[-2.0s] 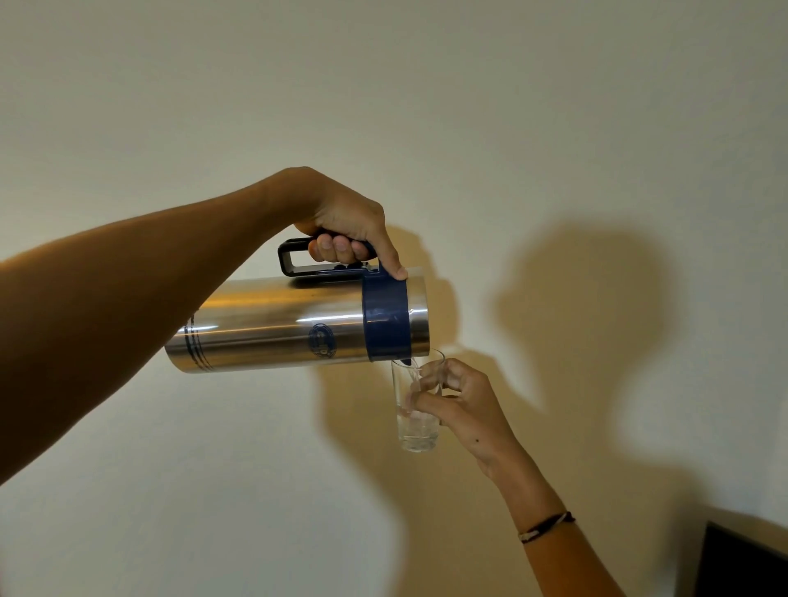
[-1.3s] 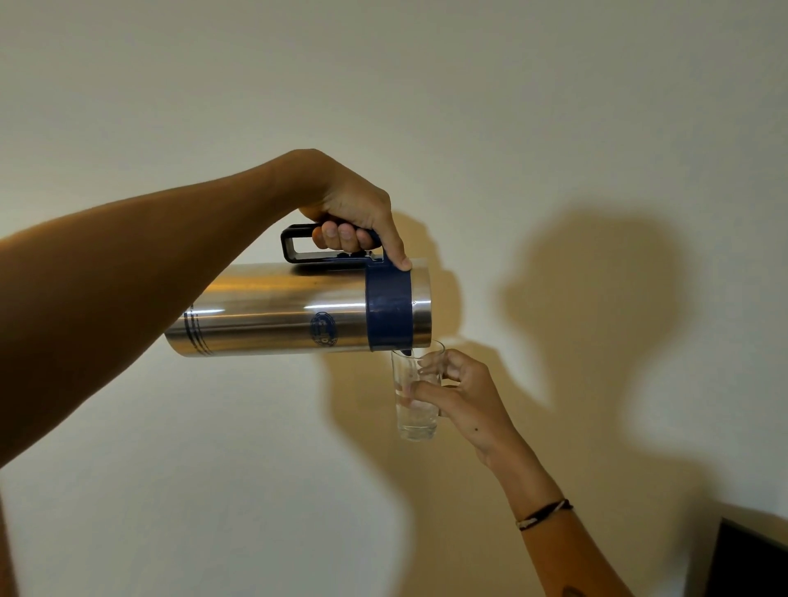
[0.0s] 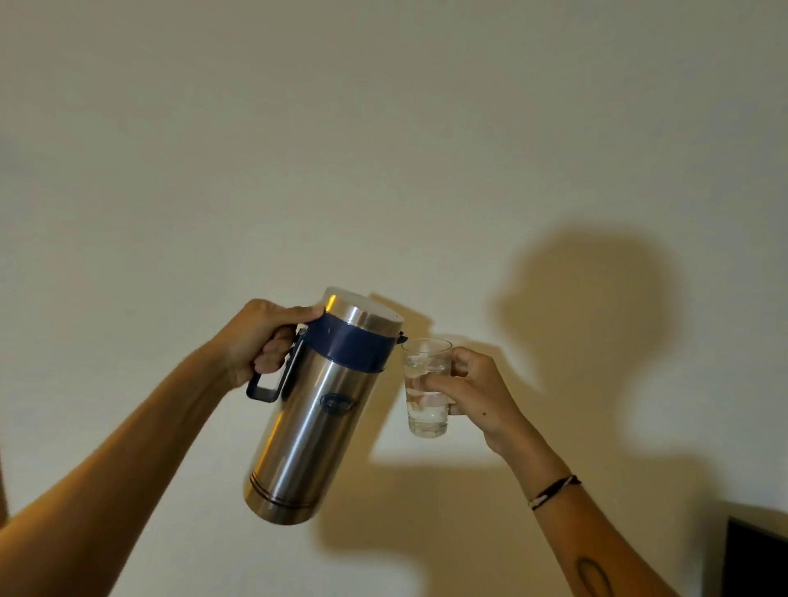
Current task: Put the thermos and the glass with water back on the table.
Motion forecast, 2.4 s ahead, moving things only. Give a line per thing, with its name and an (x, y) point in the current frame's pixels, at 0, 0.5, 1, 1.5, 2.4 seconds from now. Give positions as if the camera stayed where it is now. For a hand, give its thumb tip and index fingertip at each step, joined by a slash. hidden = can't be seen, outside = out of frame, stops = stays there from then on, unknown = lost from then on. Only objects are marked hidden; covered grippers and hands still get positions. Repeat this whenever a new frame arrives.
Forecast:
steel thermos with blue handle: (320, 406) (333, 391) (341, 517) outside outside
clear drinking glass: (427, 388) (446, 350) (440, 497) outside outside
left hand: (326, 317)/(272, 335) (277, 306)/(250, 345) (298, 448)/(281, 486) outside outside
right hand: (416, 385)/(425, 364) (439, 349)/(443, 332) (432, 503)/(440, 472) outside outside

